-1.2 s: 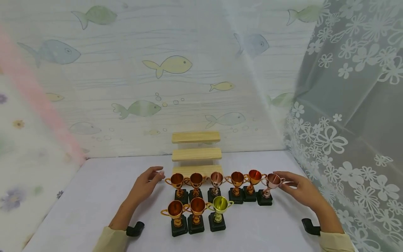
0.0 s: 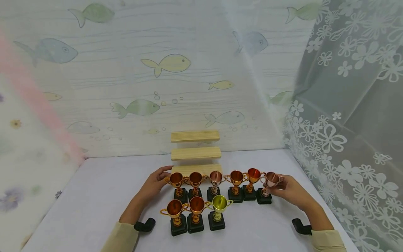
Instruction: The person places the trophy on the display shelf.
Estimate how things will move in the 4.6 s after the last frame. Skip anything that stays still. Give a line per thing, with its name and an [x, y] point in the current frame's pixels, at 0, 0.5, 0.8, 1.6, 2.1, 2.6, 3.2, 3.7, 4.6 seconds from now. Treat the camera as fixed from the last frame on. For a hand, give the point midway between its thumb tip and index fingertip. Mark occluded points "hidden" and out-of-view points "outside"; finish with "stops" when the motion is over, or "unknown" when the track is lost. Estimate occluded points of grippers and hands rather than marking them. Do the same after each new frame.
rose-gold trophy: [268, 188] [269, 188] [273, 185] [275, 162] [264, 142] [245, 126] [216, 122] [196, 125] [181, 131]
left hand: [171, 172] [171, 172] [171, 171] [171, 172] [170, 172] [170, 173] [171, 172] [172, 176] [174, 183]
right hand: [264, 186] [265, 186] [269, 184] [271, 163] [262, 144] [243, 127] [214, 123] [194, 126] [178, 131]

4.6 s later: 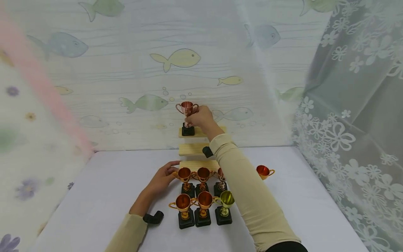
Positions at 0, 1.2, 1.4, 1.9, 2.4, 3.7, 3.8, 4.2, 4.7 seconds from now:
right hand: [186, 118] [192, 121] [199, 124] [217, 135] [238, 150] [259, 179] stops

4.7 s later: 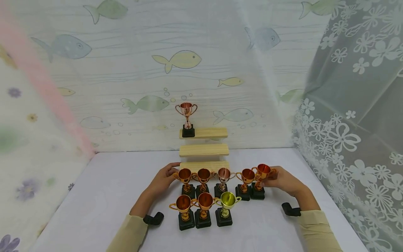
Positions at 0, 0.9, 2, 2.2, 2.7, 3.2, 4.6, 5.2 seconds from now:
orange-bronze trophy: [260, 181] [263, 165] [239, 129] [231, 124] [217, 120] [210, 120] [204, 119] [204, 120]
right hand: [257, 181] [259, 165] [236, 129] [229, 125] [215, 122] [208, 121] [204, 121] [220, 128]

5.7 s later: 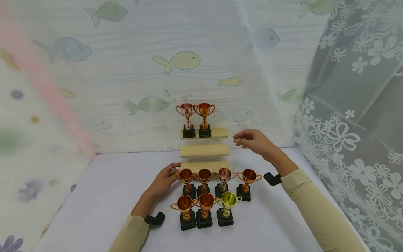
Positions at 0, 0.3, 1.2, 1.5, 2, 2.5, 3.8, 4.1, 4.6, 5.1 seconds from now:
orange-bronze trophy: [246, 185] [246, 185] [246, 185] [246, 184] [246, 184] [247, 179] [235, 131] [231, 126] [225, 122] [221, 120]
right hand: [233, 138] [240, 148] [246, 184] [244, 185] [243, 183] [245, 178] [232, 133] [229, 127] [223, 123] [219, 122]

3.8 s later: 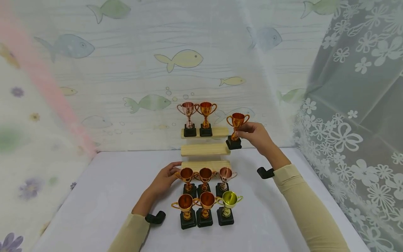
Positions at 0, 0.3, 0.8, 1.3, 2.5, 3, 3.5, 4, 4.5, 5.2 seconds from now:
orange-bronze trophy: [236, 131] [232, 125] [226, 121] [223, 119] stops
rose-gold trophy: [224, 182] [224, 182] [224, 182] [224, 182] [224, 182] [224, 182] [224, 182] [223, 182] [223, 182] [227, 174]
right hand: [233, 132] [230, 126] [225, 123] [220, 121] [231, 140] [231, 159] [227, 178] [222, 185] [221, 183] [225, 175]

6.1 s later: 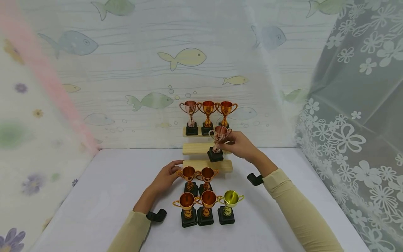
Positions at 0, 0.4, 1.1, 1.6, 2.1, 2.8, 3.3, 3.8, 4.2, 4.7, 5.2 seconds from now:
rose-gold trophy: [218, 143] [206, 139] [194, 137] [192, 137] stops
right hand: [215, 146] [204, 140] [192, 138] [189, 138] [189, 139] [188, 138] [196, 139] [204, 150] [212, 162] [210, 175] [204, 184]

